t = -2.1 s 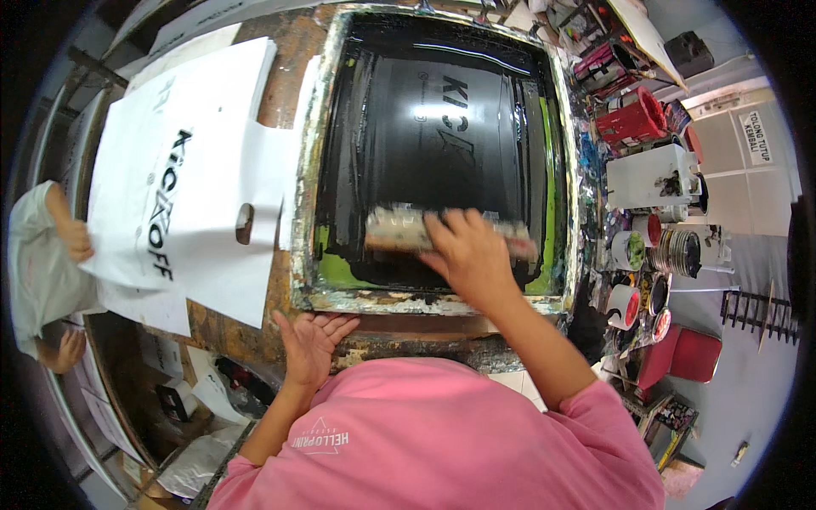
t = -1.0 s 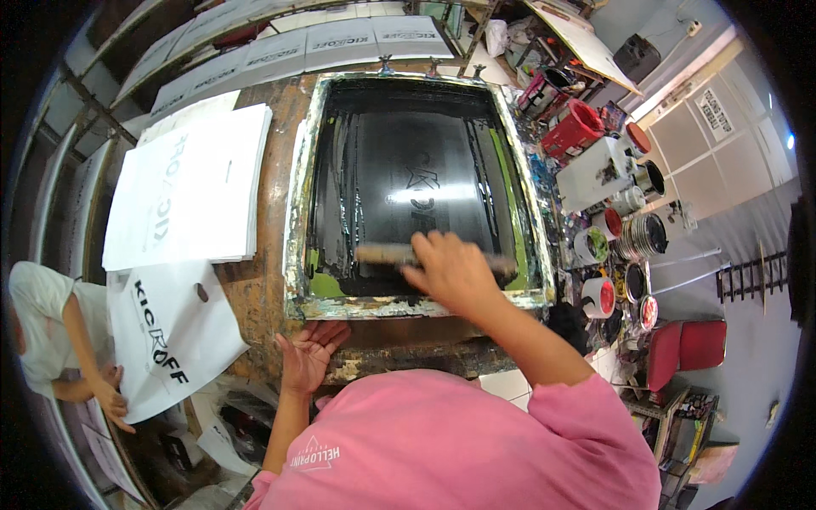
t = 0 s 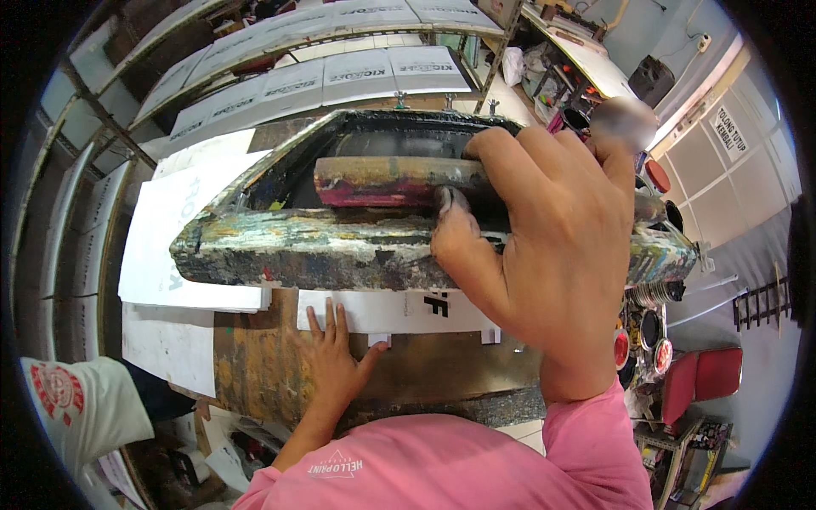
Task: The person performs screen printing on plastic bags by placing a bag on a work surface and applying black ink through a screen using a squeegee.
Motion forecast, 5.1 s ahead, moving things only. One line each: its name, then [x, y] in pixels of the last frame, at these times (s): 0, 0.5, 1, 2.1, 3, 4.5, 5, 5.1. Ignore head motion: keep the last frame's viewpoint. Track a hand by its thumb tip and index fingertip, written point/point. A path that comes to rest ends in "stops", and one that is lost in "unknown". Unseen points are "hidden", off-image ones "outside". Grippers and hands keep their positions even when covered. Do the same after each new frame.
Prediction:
wooden squeegee: [491, 186] [498, 173] [501, 206] [430, 250] [449, 302] [497, 92] [499, 148] [469, 228]
ink-stained screen printing frame: [427, 178] [435, 162] [447, 166] [426, 245] [431, 241] [382, 130] [429, 146] [424, 188]
white KICKOFF plastic bag: [408, 310] [386, 294] [229, 267] [211, 281] [211, 281] hidden hidden hidden
white KICKOFF plastic bag: hidden hidden [422, 340] hidden hidden [329, 279] [218, 271] [202, 284]
left hand: [381, 345]/[338, 304] [280, 292]/[260, 261] [145, 295]/[134, 276] [283, 387]/[333, 382] [284, 386]/[333, 365] [199, 308]/[182, 282] [173, 255]/[156, 239] [244, 379]/[267, 288]
right hand: [467, 213]/[495, 169] [446, 191]/[490, 166] [451, 220]/[491, 191] [411, 268]/[415, 248] [419, 312]/[436, 291] [494, 105]/[511, 66] [475, 159]/[504, 73] [452, 246]/[476, 146]

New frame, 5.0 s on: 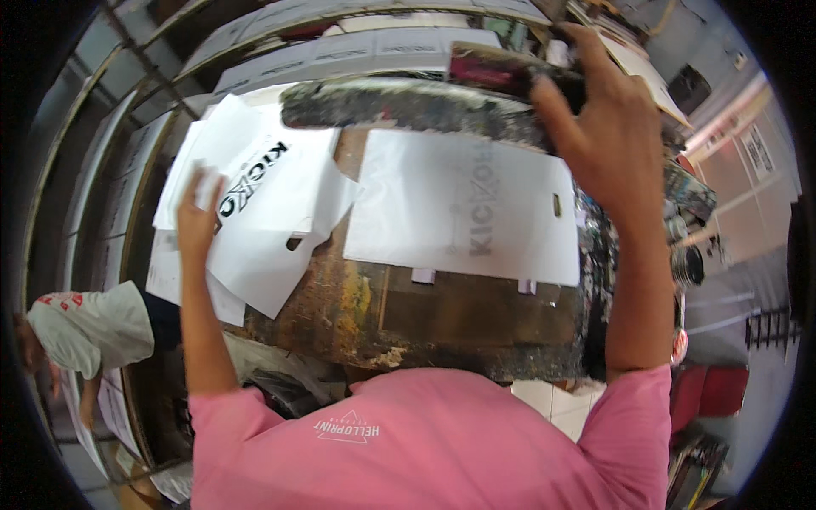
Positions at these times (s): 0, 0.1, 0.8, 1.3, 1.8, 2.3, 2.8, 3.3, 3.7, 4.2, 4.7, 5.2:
wooden squeegee: [561, 83] [534, 146] [476, 175] [480, 128] [512, 263] [580, 103] [558, 18] [552, 33] [520, 222] [478, 250] [477, 109] [487, 248]
ink-stained screen printing frame: [478, 108] [471, 146] [465, 205] [465, 201] [479, 185] [506, 137] [470, 89] [467, 88] [468, 166] [472, 199] stops
white KICKOFF plastic bag: [465, 204] [465, 204] [465, 204] [465, 204] [465, 204] [465, 204] [484, 174] [270, 221] [241, 189] stops
left hand: [219, 182]/[200, 168] [298, 277]/[328, 202] [317, 324]/[371, 319] [314, 321]/[372, 309] [281, 309]/[359, 289] [412, 290]/[374, 247] [392, 211]/[373, 185] [177, 235]/[169, 212] [289, 286]/[355, 237] [319, 313]/[365, 322] [302, 329]/[359, 316] [305, 315]/[361, 305]
right hand: [545, 85]/[565, 33] [517, 161]/[542, 82] [454, 186]/[462, 170] [455, 128]/[466, 122] [474, 277]/[496, 251] [511, 87]/[542, 95] [527, 20]/[552, 25] [547, 36]/[565, 32] [495, 238]/[506, 189] [458, 270]/[460, 240] [454, 113]/[465, 109] [458, 257]/[474, 239]

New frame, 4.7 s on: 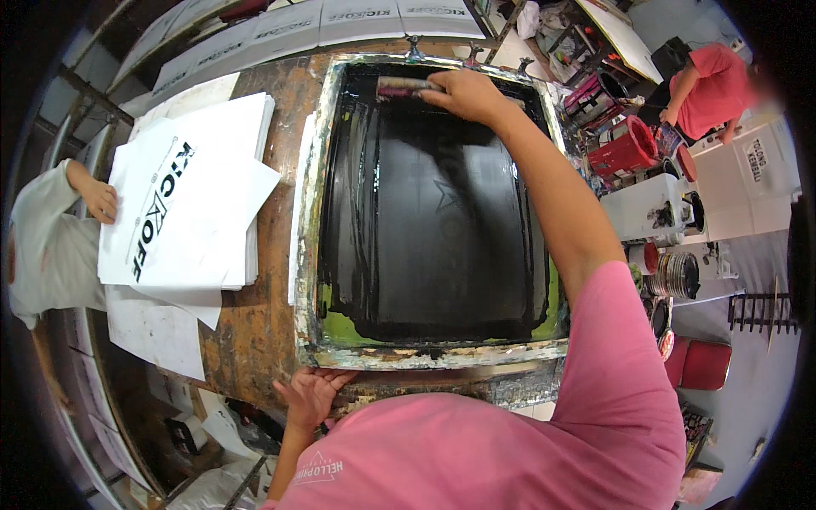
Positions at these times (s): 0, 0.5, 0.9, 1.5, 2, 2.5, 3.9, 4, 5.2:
wooden squeegee: [450, 92] [462, 283] [557, 284] [610, 154] outside [621, 84] [450, 96] [450, 98] [615, 177]
ink-stained screen printing frame: [440, 204] [445, 203] [465, 164] [372, 67] [398, 63] [441, 87] [442, 206] [442, 206] [460, 138]
white KICKOFF plastic bag: [529, 386] [529, 386] [529, 386] [529, 386] [423, 305] [215, 274] [115, 266] [115, 266] hidden
left hand: [265, 378]/[323, 355] [263, 367]/[321, 351] [183, 399]/[256, 313] [386, 329]/[321, 285] [315, 255]/[288, 221] [126, 278]/[113, 257] [266, 377]/[318, 357] [266, 376]/[317, 358] [387, 326]/[331, 277]
right hand: [420, 98]/[435, 91] [428, 293]/[447, 271] [495, 294]/[546, 270] [677, 56]/[682, 79] outside/[629, 1] [630, 81]/[649, 30] [423, 100]/[436, 92] [423, 105]/[436, 95] [594, 211]/[631, 161]

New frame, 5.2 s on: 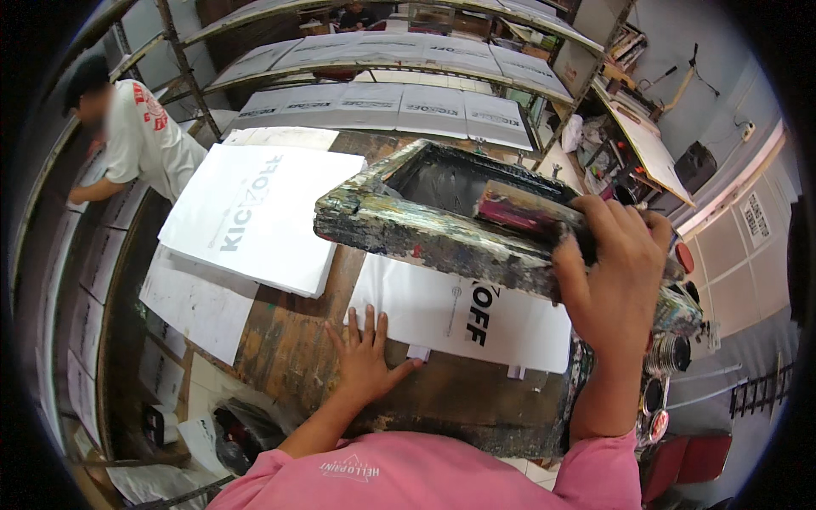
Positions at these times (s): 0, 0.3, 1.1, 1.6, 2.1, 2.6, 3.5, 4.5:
wooden squeegee: [574, 223] [581, 178] [576, 212] [496, 359] [484, 302] [501, 192] [533, 286] [574, 167]
ink-stained screen printing frame: [504, 219] [498, 194] [529, 196] [489, 261] [479, 274] [477, 273] [495, 260] [485, 188]
white KICKOFF plastic bag: [462, 306] [464, 271] [269, 246] [192, 173] [192, 173] [192, 173] hidden hidden
white KICKOFF plastic bag: hidden hidden [450, 314] [450, 314] [450, 314] [450, 314] [450, 314] [460, 285]
left hand: [417, 361]/[381, 313] [426, 304]/[409, 273] [194, 252]/[176, 232] [317, 349]/[362, 341] [310, 371]/[347, 373] [297, 384]/[351, 377] [280, 363]/[367, 297] [366, 287]/[354, 259]
right hand: [563, 237]/[583, 217] [585, 193]/[603, 175] [566, 221]/[587, 196] [481, 373]/[489, 351] [466, 315]/[472, 293] [483, 195]/[495, 192] [519, 301]/[542, 282] [569, 166]/[595, 157]

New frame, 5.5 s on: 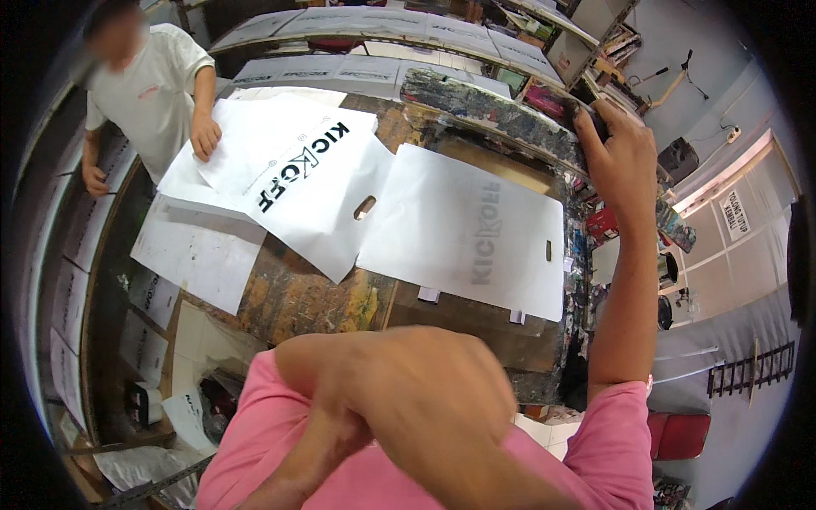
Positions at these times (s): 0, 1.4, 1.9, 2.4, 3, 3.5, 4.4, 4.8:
wooden squeegee: [587, 121] hidden [507, 297] [478, 267] [495, 160] [480, 281] [578, 112] [576, 98]
ink-stained screen printing frame: [535, 134] [516, 125] [489, 219] [473, 232] [476, 227] [476, 220] [498, 138] [501, 130]
white KICKOFF plastic bag: [469, 232] [469, 232] [469, 232] [469, 232] [469, 232] [469, 232] [469, 232] [476, 209]
left hand: outside [500, 340]/[503, 278] [310, 262]/[374, 283] [324, 306]/[345, 328] [319, 326]/[360, 324] [322, 309]/[375, 309] [429, 296]/[392, 252] [414, 222]/[407, 195]
right hand: [575, 111]/[593, 118] [595, 74]/[605, 126] [483, 299]/[497, 273] [459, 279]/[467, 259] [475, 161]/[482, 156] [459, 288]/[471, 273] [579, 110]/[588, 102] [583, 104]/[592, 94]

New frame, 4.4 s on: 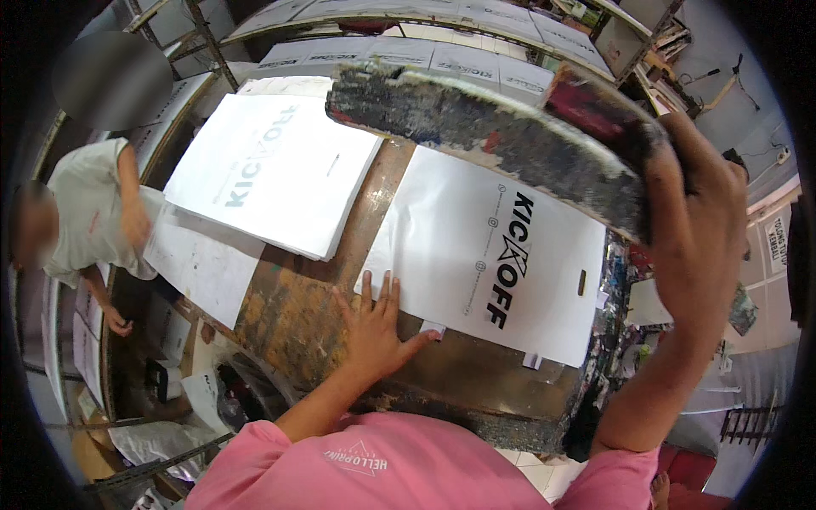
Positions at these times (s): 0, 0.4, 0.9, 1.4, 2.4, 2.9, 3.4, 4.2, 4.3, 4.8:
wooden squeegee: [644, 140] [641, 112] [629, 153] [629, 223] [515, 212] [521, 190] [523, 347] [658, 109] [641, 86] [625, 104]
ink-stained screen printing frame: [535, 140] [540, 130] [553, 152] [569, 193] [501, 248] [506, 240] [520, 230] [508, 96] [512, 88] [526, 131]
white KICKOFF plastic bag: [491, 252] [496, 241] [351, 254] [153, 273] [153, 273] [153, 273] [153, 273] hidden hidden hidden
white KICKOFF plastic bag: hidden hidden [497, 270] [497, 270] hidden hidden hidden [517, 259] [526, 255] [366, 258]
left hand: [433, 332]/[397, 278] [411, 260]/[404, 226] [234, 233]/[227, 210] [309, 302]/[345, 238] [329, 341]/[365, 353] [333, 357]/[362, 351] [288, 350]/[370, 325] [434, 299]/[417, 258] [436, 265]/[422, 232] [229, 224]/[220, 199]
right hand: [650, 142]/[658, 122] [654, 128]/[663, 107] [645, 165]/[662, 145] [606, 217]/[651, 159] [494, 223]/[504, 206] [497, 193]/[510, 184] [496, 355]/[524, 326] [632, 74]/[652, 140] [637, 83]/[653, 117] [645, 118]/[666, 106]

